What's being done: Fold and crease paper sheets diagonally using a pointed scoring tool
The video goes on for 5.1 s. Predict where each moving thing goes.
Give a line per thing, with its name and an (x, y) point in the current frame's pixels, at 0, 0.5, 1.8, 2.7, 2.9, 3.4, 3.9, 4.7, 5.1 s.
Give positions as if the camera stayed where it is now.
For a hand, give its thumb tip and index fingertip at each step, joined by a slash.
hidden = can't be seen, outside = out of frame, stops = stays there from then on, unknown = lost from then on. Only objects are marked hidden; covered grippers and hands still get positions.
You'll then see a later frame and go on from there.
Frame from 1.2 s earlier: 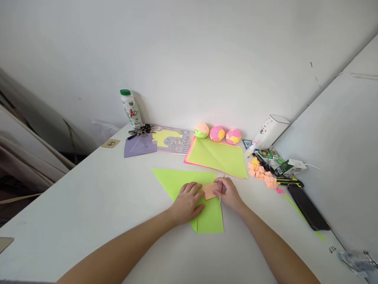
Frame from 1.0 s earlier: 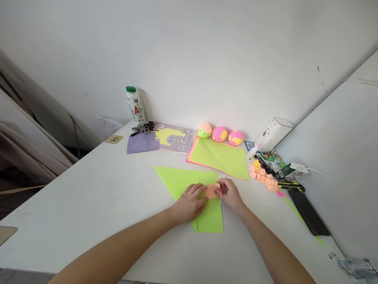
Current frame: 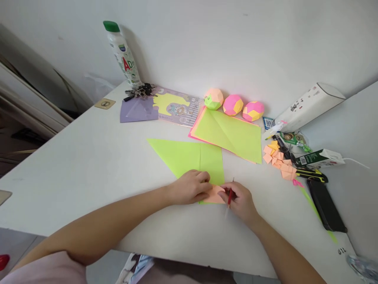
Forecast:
thin red pointed scoring tool: (230, 197) (231, 197) (235, 210) stops
left hand: (209, 193)/(208, 191) (208, 196)/(205, 195) (208, 200)/(209, 189) (211, 201)/(208, 189) (211, 201)/(208, 189) (211, 200)/(209, 188) (210, 198)/(209, 188) (206, 204)/(207, 188) (207, 204)/(206, 200)
right hand: (222, 191)/(222, 192) (223, 192)/(221, 190) (227, 199)/(225, 192) stops

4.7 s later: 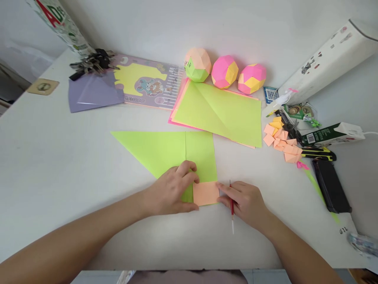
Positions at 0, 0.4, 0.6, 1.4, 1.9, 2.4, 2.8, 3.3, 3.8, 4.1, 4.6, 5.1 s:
left hand: (197, 203)/(196, 184) (197, 204)/(195, 198) (196, 201)/(193, 201) (196, 200)/(191, 206) (196, 200)/(191, 206) (200, 201)/(195, 203) (200, 201)/(197, 202) (199, 201)/(199, 201) (199, 202)/(198, 201) (198, 206)/(198, 202) (198, 201)/(205, 198) (198, 202)/(196, 204)

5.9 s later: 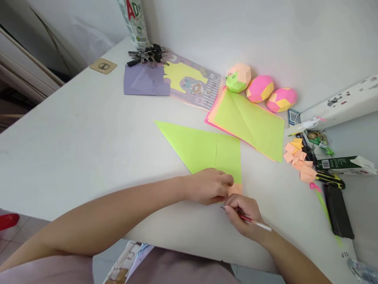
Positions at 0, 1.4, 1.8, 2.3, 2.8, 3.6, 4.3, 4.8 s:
lime green paper sheet with diagonal fold: (210, 155) (210, 155) (210, 155) (210, 155) (210, 155) (213, 180) (220, 186) (221, 187)
small peach paper square: (234, 191) (234, 190) (235, 190) (231, 193) (234, 197) (248, 188) (240, 189) (243, 192)
thin red pointed scoring tool: (246, 219) (243, 218) (243, 218) (254, 204) (258, 204) (263, 194) (254, 189) (258, 191)
left hand: (224, 199)/(219, 200) (224, 198)/(219, 199) (224, 198)/(219, 199) (223, 197)/(220, 201) (222, 159)/(220, 162) (208, 163)/(211, 145) (210, 171)/(213, 157) (210, 170)/(214, 157)
right hand: (226, 206)/(232, 215) (225, 204)/(232, 214) (226, 203)/(232, 214) (235, 195)/(242, 204) (244, 193)/(245, 183) (258, 185)/(256, 189) (249, 185)/(250, 172) (252, 187)/(251, 178)

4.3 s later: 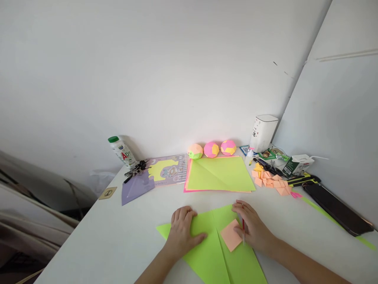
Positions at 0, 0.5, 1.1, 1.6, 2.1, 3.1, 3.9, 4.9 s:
lime green paper sheet with diagonal fold: (213, 245) (212, 245) (212, 243) (217, 237) (217, 236) (219, 234) (218, 234) (231, 233)
small peach paper square: (232, 235) (232, 236) (232, 233) (237, 224) (237, 225) (239, 222) (239, 222) (250, 211)
thin red pointed scoring tool: (243, 226) (243, 228) (246, 223) (249, 216) (249, 216) (251, 215) (251, 213) (259, 200)
left hand: (200, 233)/(197, 217) (200, 231)/(197, 216) (199, 225)/(199, 209) (195, 221)/(195, 206) (194, 222)/(194, 214) (181, 222)/(180, 228) (179, 223)/(179, 230) (186, 229)/(183, 234)
right hand: (238, 225)/(231, 212) (238, 226)/(230, 217) (237, 220)/(234, 215) (242, 212)/(239, 207) (242, 212)/(239, 207) (244, 210)/(241, 204) (244, 209)/(242, 205) (254, 203)/(251, 199)

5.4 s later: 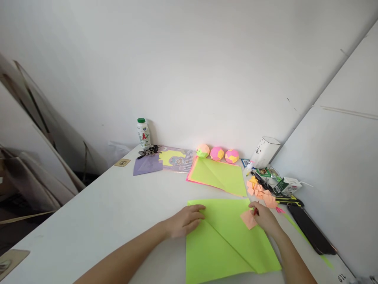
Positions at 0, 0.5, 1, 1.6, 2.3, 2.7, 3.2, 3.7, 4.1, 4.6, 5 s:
lime green paper sheet with diagonal fold: (227, 235) (227, 235) (227, 235) (227, 233) (228, 234) (227, 234) (226, 230) (226, 227) (226, 228) (228, 232) (239, 245)
small peach paper square: (249, 219) (251, 219) (250, 222) (251, 221) (251, 222) (251, 222) (250, 223) (251, 223) (251, 223) (252, 216) (230, 206)
thin red pointed scoring tool: (256, 211) (259, 211) (259, 214) (259, 212) (259, 213) (258, 214) (258, 215) (258, 214) (258, 214) (262, 214) (244, 203)
left hand: (198, 224)/(205, 223) (202, 233)/(209, 217) (202, 234)/(211, 216) (202, 232)/(210, 216) (201, 233)/(211, 216) (201, 232)/(211, 215) (200, 233)/(211, 215) (201, 233)/(211, 215) (200, 233)/(210, 215) (201, 233)/(210, 215) (210, 250)/(217, 227)
right hand: (254, 215)/(249, 209) (252, 211)/(252, 211) (253, 219)/(252, 214) (252, 218)/(254, 214) (253, 214)/(256, 216) (254, 215)/(255, 217) (254, 215)/(255, 218) (253, 216)/(256, 218) (253, 215)/(257, 218) (258, 213)/(261, 214) (235, 199)/(237, 202)

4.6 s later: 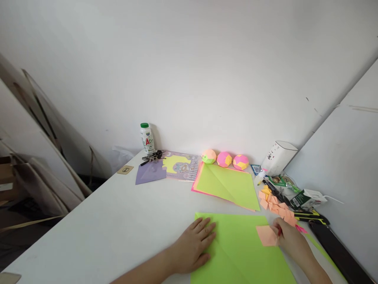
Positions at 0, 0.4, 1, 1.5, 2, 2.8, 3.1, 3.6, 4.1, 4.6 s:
lime green paper sheet with diagonal fold: (239, 252) (253, 270) stops
small peach paper square: (267, 235) (242, 226) (209, 233) (209, 232) (210, 235) (210, 236) (208, 234) stops
thin red pointed scoring tool: (279, 233) (260, 224) (220, 232) (220, 231) (219, 232) (224, 241) (223, 240) stops
left hand: (209, 257)/(218, 234) (221, 282)/(228, 250) (220, 277)/(218, 247) (217, 268)/(214, 243) (216, 274)/(210, 240) (216, 274)/(210, 239) (215, 271)/(215, 248) (215, 270)/(215, 247) (215, 268)/(215, 246) (214, 267)/(213, 240)
right hand: (275, 231)/(279, 233) (248, 218)/(250, 220) (216, 229)/(213, 232) (222, 230)/(212, 228) (219, 226)/(212, 227) (218, 234)/(215, 227) (217, 233)/(214, 224) stops

